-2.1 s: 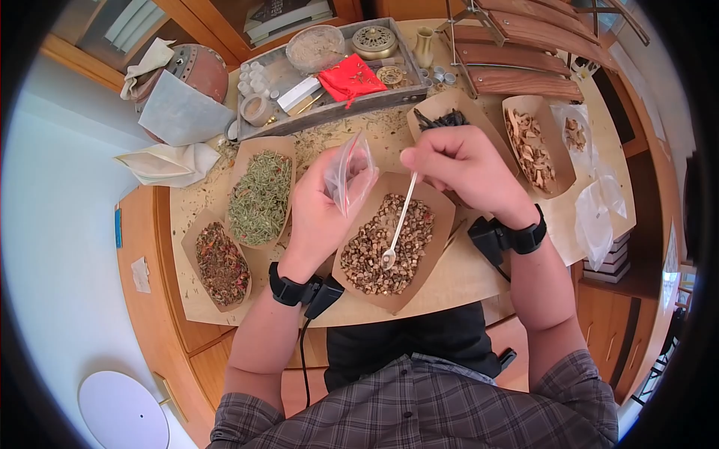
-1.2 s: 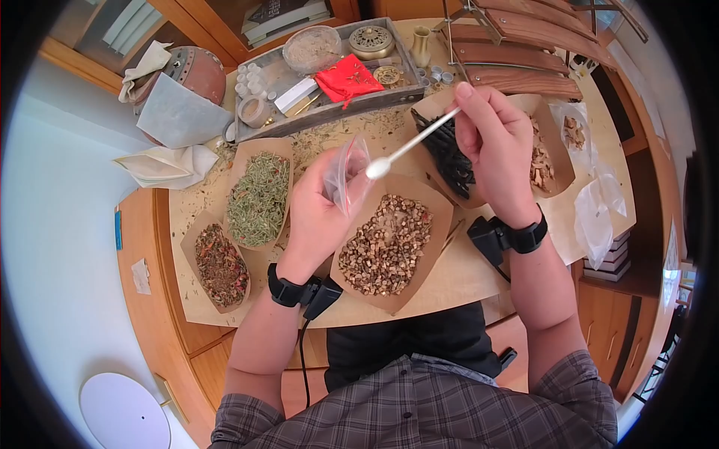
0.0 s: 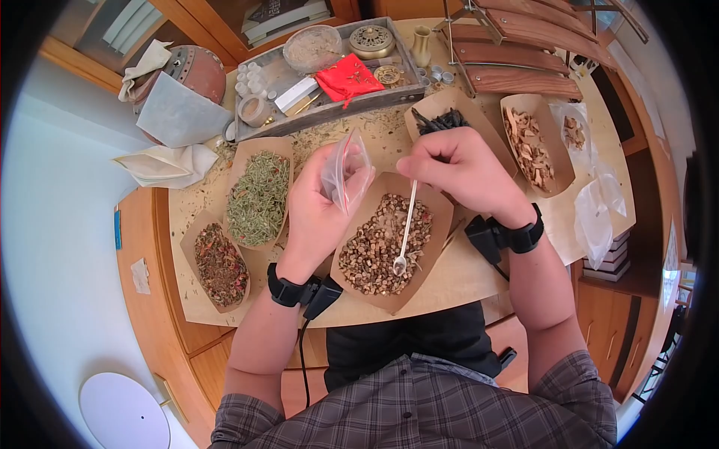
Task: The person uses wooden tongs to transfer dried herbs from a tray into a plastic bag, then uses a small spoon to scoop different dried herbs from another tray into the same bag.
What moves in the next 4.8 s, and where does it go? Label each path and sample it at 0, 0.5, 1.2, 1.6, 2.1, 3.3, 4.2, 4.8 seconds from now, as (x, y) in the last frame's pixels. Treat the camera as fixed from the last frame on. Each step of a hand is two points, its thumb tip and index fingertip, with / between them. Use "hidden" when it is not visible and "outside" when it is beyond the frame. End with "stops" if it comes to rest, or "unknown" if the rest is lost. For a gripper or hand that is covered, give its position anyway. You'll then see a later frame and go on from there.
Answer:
small clear zip bag with red seal: (347, 173) (350, 174) (351, 173) (350, 171) (350, 171) (360, 176) stops
small white long-handled spoon: (408, 227) (396, 143) (410, 145) (395, 194) (392, 214) stops
left hand: (368, 175)/(355, 146) (373, 176)/(360, 148) (370, 179)/(353, 147) (370, 176)/(356, 147) (372, 175)/(357, 148) (381, 182)/(368, 159) stops
right hand: (401, 167)/(424, 186) (443, 95)/(429, 116) (458, 90)/(445, 115) (409, 141)/(419, 156) (394, 171)/(416, 181) stops

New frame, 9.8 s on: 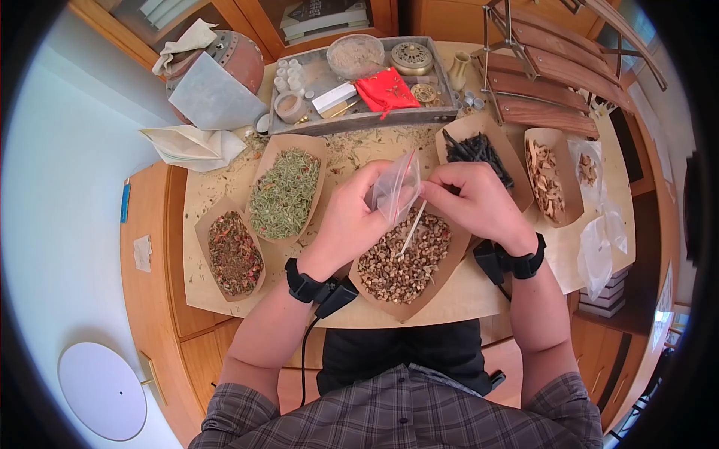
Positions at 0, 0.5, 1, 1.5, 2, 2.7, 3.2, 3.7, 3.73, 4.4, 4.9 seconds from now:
small clear zip bag with red seal: (395, 187) (395, 189) (391, 185) (392, 187) (399, 187) (396, 187) (383, 178) (381, 178) (381, 178) (391, 182) (349, 189)
small white long-handled spoon: hidden (412, 230) (407, 230) (409, 231) (417, 228) (414, 228) (415, 229) (419, 227) (420, 224) (441, 150) (479, 145)
left hand: (411, 195)/(403, 173) (409, 196)/(401, 172) (402, 191)/(395, 172) (405, 194)/(397, 174) (410, 195)/(402, 174) (412, 195)/(406, 175) (400, 185)/(390, 161) (399, 186)/(390, 159) (399, 186)/(390, 159) (408, 191)/(396, 160) (354, 151)/(379, 144)

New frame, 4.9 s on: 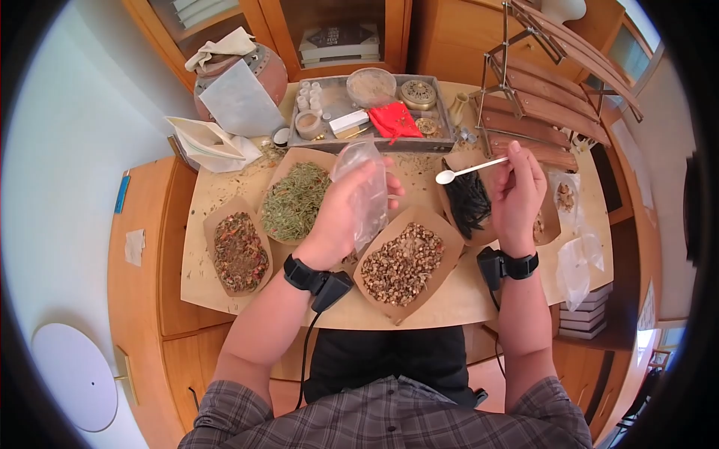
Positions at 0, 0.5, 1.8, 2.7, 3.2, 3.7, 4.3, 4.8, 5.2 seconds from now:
small clear zip bag with red seal: (364, 196) (354, 191) (589, 170) (613, 154) (584, 165) stops
small white long-handled spoon: (472, 169) (440, 211) (433, 231) stops
left hand: (371, 165)/(389, 164) (335, 152)/(382, 153) (358, 165)/(401, 156) unknown
right hand: (515, 143)/(506, 165) (471, 181)/(467, 190) (595, 181)/(591, 180) (623, 169)/(618, 170) (554, 231)/(556, 223) (511, 262)/(511, 254) (510, 265)/(510, 257) stops

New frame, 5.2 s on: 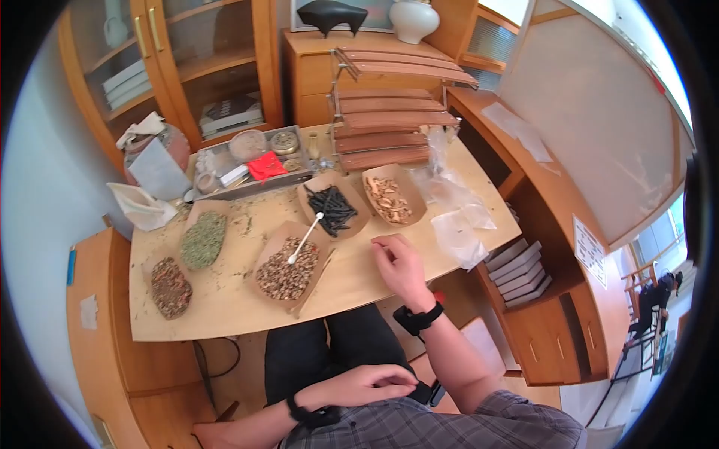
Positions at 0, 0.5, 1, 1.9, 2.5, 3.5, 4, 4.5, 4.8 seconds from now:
frosted translucent plastic bag: (458, 239) (458, 239) (458, 239) (458, 239) (458, 239) (458, 239) (473, 218) (443, 205) (281, 274)
left hand: (403, 392)/(414, 383) (449, 414)/(450, 402) (456, 403)/(457, 391) (258, 294)/(240, 313) (243, 289)/(234, 312) (249, 285)/(241, 309) (250, 284)/(242, 308) (257, 290)/(249, 301) (301, 322)/(252, 267)
right hand: (377, 247)/(376, 242) (379, 244)/(379, 241) (377, 245)/(377, 242) (377, 242)/(381, 242) (380, 242)/(383, 241) (477, 243)/(495, 227) (464, 245)/(472, 236) (461, 218)/(462, 213) (305, 278)/(306, 271)

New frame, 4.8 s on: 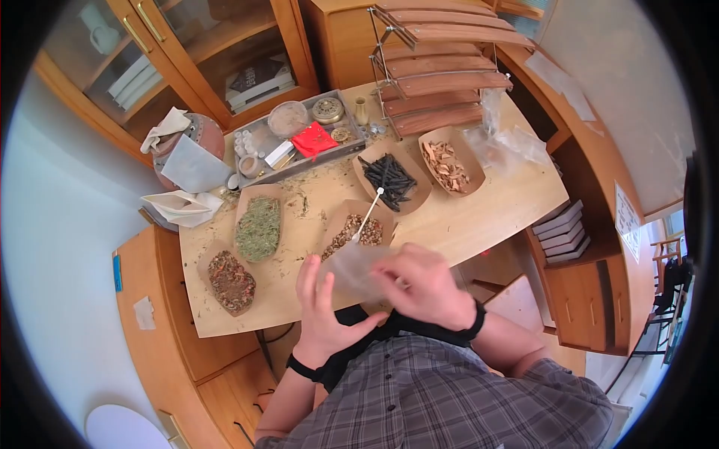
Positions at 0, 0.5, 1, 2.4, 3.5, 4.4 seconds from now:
frosted translucent plastic bag: (355, 269) (323, 293) (301, 282) (324, 270) (334, 279) hidden
wooden tongs: (392, 236) (392, 236) (392, 236) (392, 236) (392, 236) (371, 242)
paper tray of chopped brown root pieces: (355, 233) (355, 233) (354, 245) (331, 221) stops
left hand: (374, 308)/(327, 270) (355, 302)/(306, 268) (323, 291)/(259, 261) (341, 282)/(282, 250) (353, 292)/(297, 258) unknown
right hand: (381, 273)/(382, 267) (325, 310)/(325, 300) (371, 272)/(377, 265) (365, 232)/(364, 217) (398, 201)/(397, 191) (381, 256)/(386, 242)

